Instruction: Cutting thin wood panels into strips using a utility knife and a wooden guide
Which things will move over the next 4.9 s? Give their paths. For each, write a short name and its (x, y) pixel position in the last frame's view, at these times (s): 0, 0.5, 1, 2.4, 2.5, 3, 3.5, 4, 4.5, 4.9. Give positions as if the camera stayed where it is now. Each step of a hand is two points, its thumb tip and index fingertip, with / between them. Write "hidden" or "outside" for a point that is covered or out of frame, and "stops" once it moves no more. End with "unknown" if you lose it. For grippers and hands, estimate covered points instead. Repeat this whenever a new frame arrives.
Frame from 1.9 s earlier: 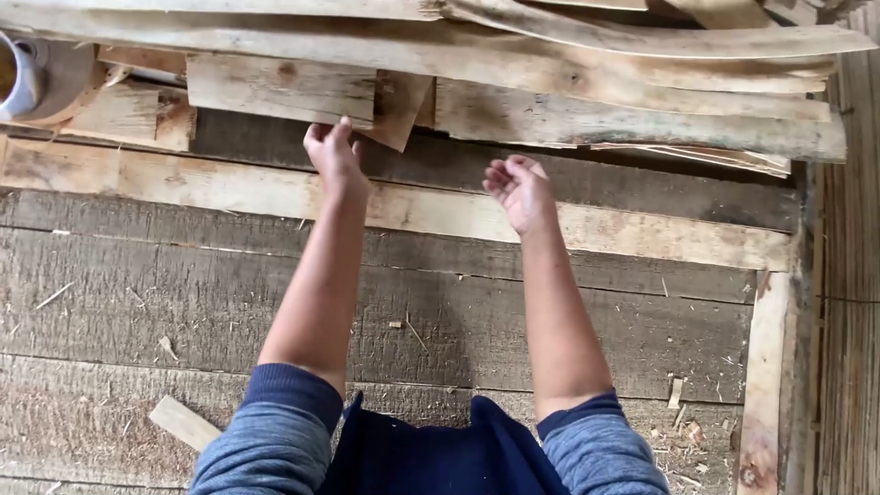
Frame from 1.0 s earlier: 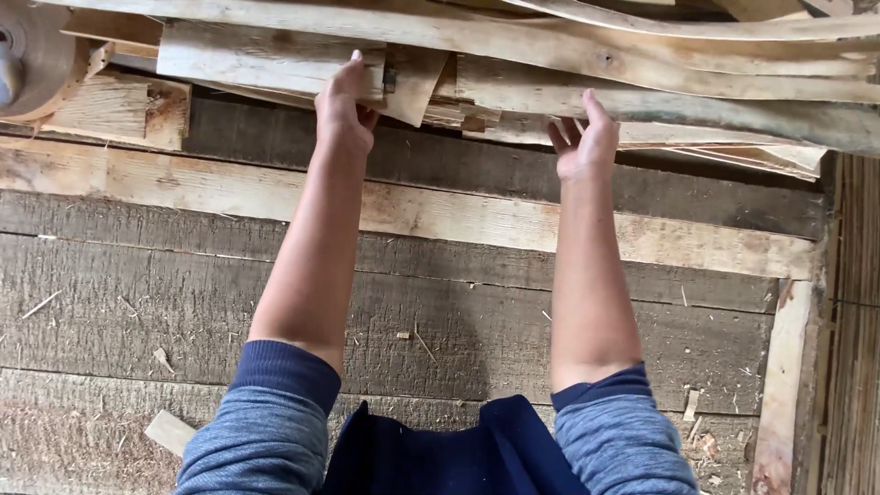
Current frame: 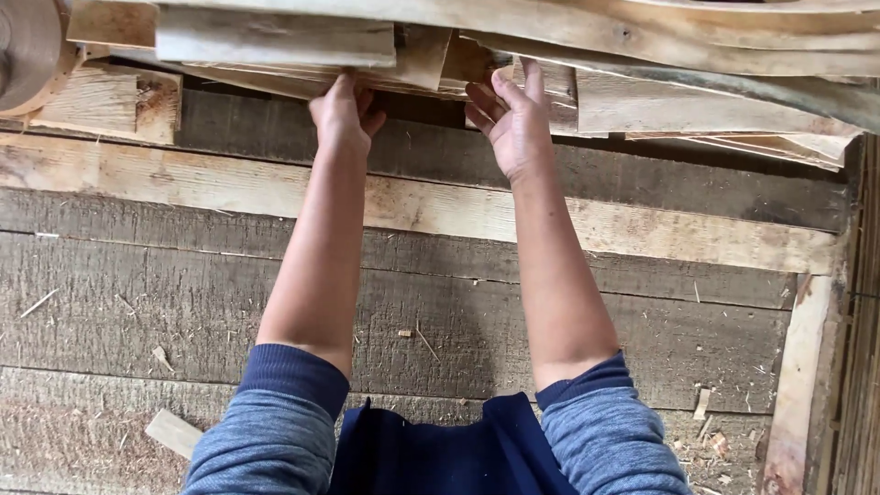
red utility knife: hidden hidden hidden hidden outside (409, 467) outside (338, 486) (337, 486) outside
short cracked pale wood panel: (275, 39) (275, 35) (287, 50) (233, 462) (215, 491) outside outside outside (92, 454) (92, 454)
short wood panel with dark ragged end: (419, 58) (419, 51) (448, 82) outside outside outside outside outside outside outside
long pale wood panel with round knot: hidden hidden hidden (78, 474) outside outside outside outside outside outside
stack of orange-brown wood panels: (303, 83) (307, 74) (314, 100) outside outside outside outside outside outside outside
bunch of long veneer strips: (619, 39) (614, 42) (644, 33) (804, 59) stops
left hand: (347, 69)/(350, 80) (356, 60)/(361, 64) (383, 91)/(368, 98) outside outside outside outside outside outside outside
right hand: (495, 79)/(515, 52) (491, 78)/(527, 57) (494, 64)/(543, 34) outside outside (408, 485)/(395, 450) outside outside/(347, 482) outside/(338, 480) outside

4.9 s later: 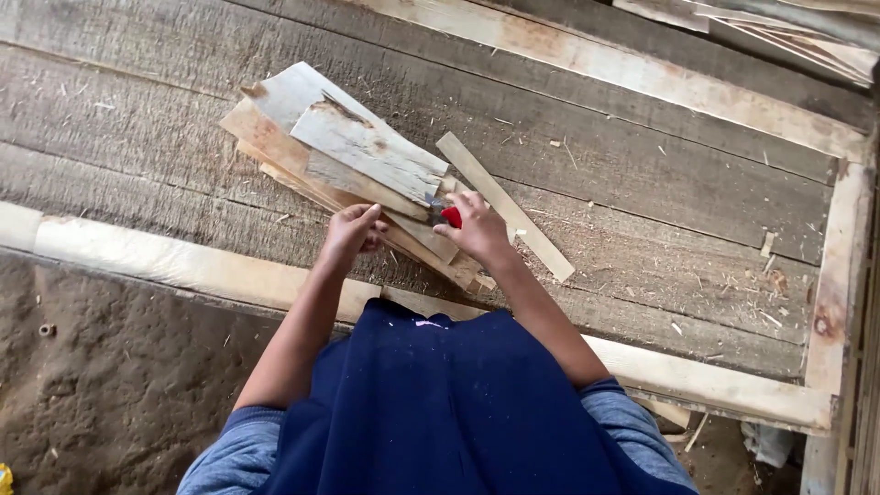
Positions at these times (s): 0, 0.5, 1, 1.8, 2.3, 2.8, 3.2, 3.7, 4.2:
red utility knife: (451, 216) (453, 208) (487, 176) (455, 212) (441, 232) (498, 184) (471, 158) (506, 125) (480, 213)
short cracked pale wood panel: (369, 151) (370, 142) (421, 109) (404, 66) (404, 66) (404, 66) (404, 66) (443, 50) (377, 170)
short wood panel with dark ragged end: (385, 197) (379, 173) (424, 113) (457, 118) (457, 118) (457, 118) (457, 118) (461, 71) (438, 231)
long pale wood panel with round knot: (300, 94) (314, 101) (393, 100) (389, 127) (368, 153) (385, 161) stops
stack of orange-brown wood panels: (351, 199) (351, 199) (351, 199) (339, 181) (339, 188) (344, 194) stops
left hand: (377, 205)/(377, 209) (386, 188)/(385, 193) (405, 181)/(405, 179) (339, 213)/(328, 209) (348, 212)/(343, 210) (367, 219)/(344, 222) (370, 208)/(346, 219) (370, 200)/(348, 219) (407, 214)/(397, 207)
right hand: (433, 229)/(446, 199) (431, 220)/(446, 199) (479, 186)/(487, 178) (460, 219)/(459, 204) (421, 242)/(438, 224) (483, 200)/(500, 176) (448, 166)/(471, 142) (488, 118)/(497, 120) (459, 214)/(462, 206)

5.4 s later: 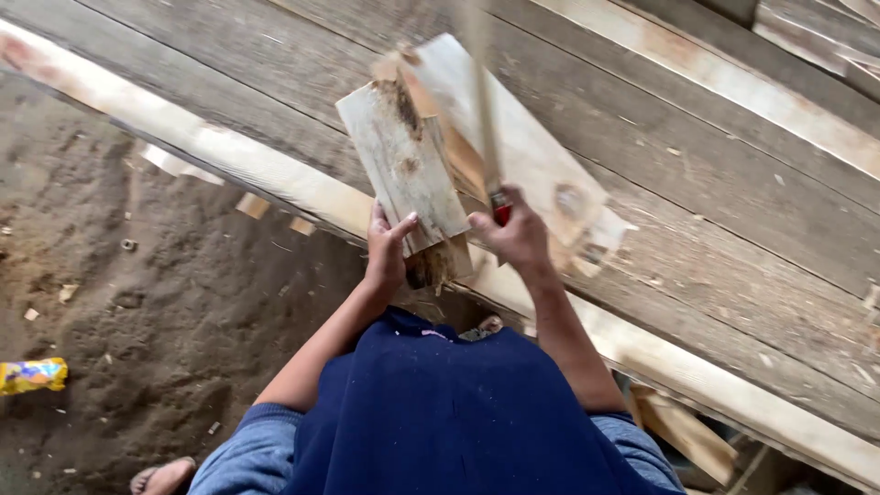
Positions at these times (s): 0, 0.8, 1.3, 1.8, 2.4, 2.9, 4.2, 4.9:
red utility knife: (500, 209) (320, 113) (283, 47) (327, 70) (349, 90) (343, 75) (311, 111) (333, 107)
narrow wooden guide strip: (483, 96) (282, 42) outside (330, 1) (346, 22) (357, 14) (338, 30) (336, 36)
short cracked pale wood panel: (400, 165) (211, 95) outside (274, 28) (252, 30) (253, 21) (271, 41) (272, 41)
short wood panel with dark ragged end: (440, 227) (213, 134) (158, 42) (189, 11) outside stops
left hand: (421, 212)/(389, 185) (216, 131)/(193, 117) (207, 40)/(189, 2) (232, 21)/(240, 16) (215, 74)/(243, 9) (200, 40)/outside (299, 83)/(319, 51) (300, 83)/(320, 50)
right hand: (471, 217)/(498, 190) (292, 116)/(324, 97) (254, 46)/(275, 45) (303, 69)/(330, 71) (337, 96)/(356, 90) (327, 78)/(343, 73) (292, 104)/(319, 99) (330, 72)/(346, 87)

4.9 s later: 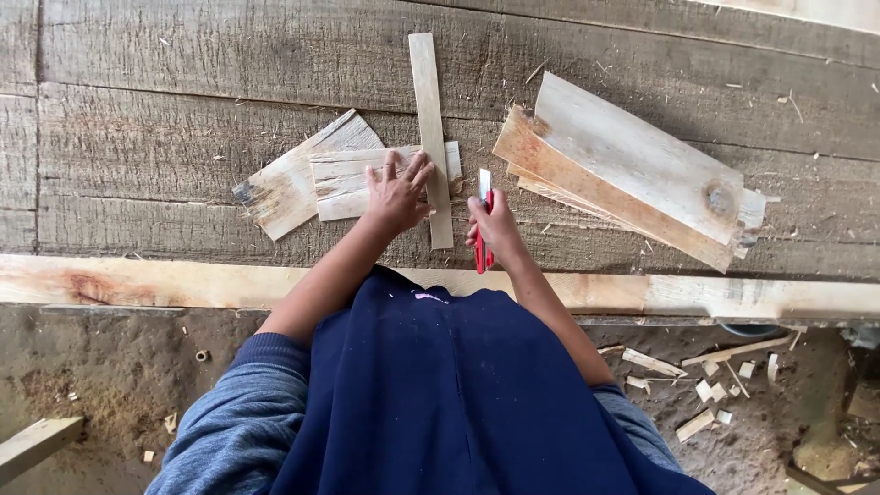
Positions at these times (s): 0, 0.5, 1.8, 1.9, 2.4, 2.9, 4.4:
red utility knife: (484, 227) (465, 190) (453, 233) (456, 234) (459, 201) (458, 200) (464, 248)
right hand: (472, 196)/(480, 196) (445, 178)/(460, 172) (442, 241)/(459, 234) (445, 244)/(462, 238) (436, 173)/(453, 163) (432, 166)/(448, 161) (438, 219)/(458, 205)

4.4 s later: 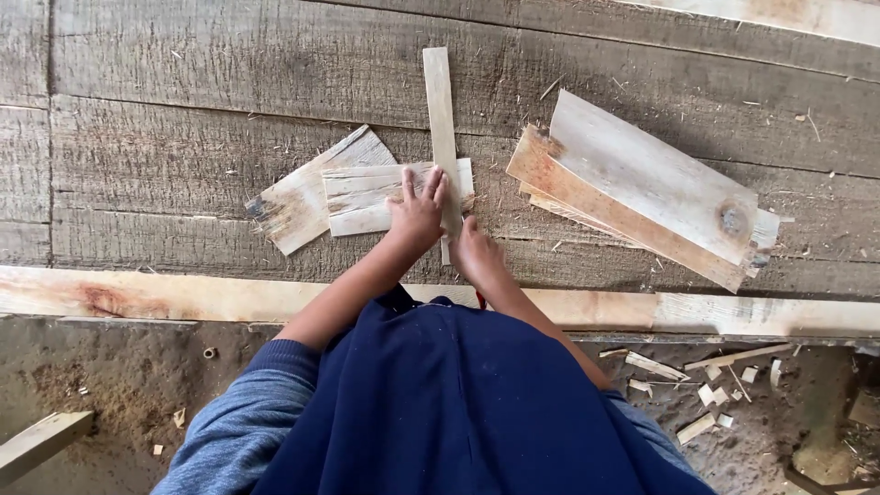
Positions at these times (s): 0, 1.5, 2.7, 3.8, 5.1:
red utility knife: (474, 268) (470, 219) (483, 267) (478, 259) (474, 229)
right hand: (449, 240)/(469, 225) (450, 192)/(466, 179) (464, 237)/(475, 233) (451, 236)/(468, 224) (444, 198)/(467, 191)

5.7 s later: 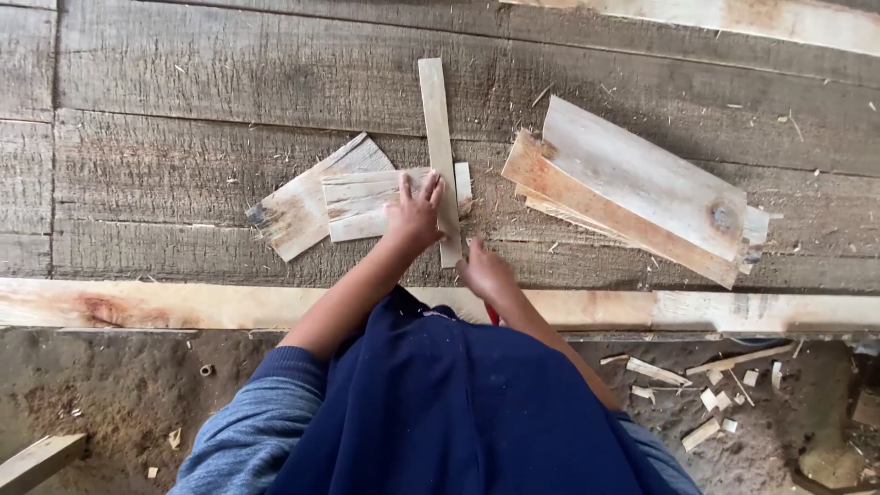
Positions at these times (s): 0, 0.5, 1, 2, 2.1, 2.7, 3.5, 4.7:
red utility knife: (485, 293) (522, 252) (522, 252) (483, 250) (476, 258) (472, 254) stops
narrow wooden guide strip: (440, 161) (443, 161) (503, 144) stops
left hand: (442, 241)/(440, 186) (431, 228)/(429, 176) (425, 191)/(430, 167) (437, 233)/(448, 199) (430, 227)/(449, 214) (430, 256)/(455, 230) stops
right hand: (455, 261)/(475, 242) (442, 245)/(459, 226) (460, 234)/(463, 217) (484, 262)/(485, 228) (475, 270)/(472, 228) (473, 273)/(468, 225) stops

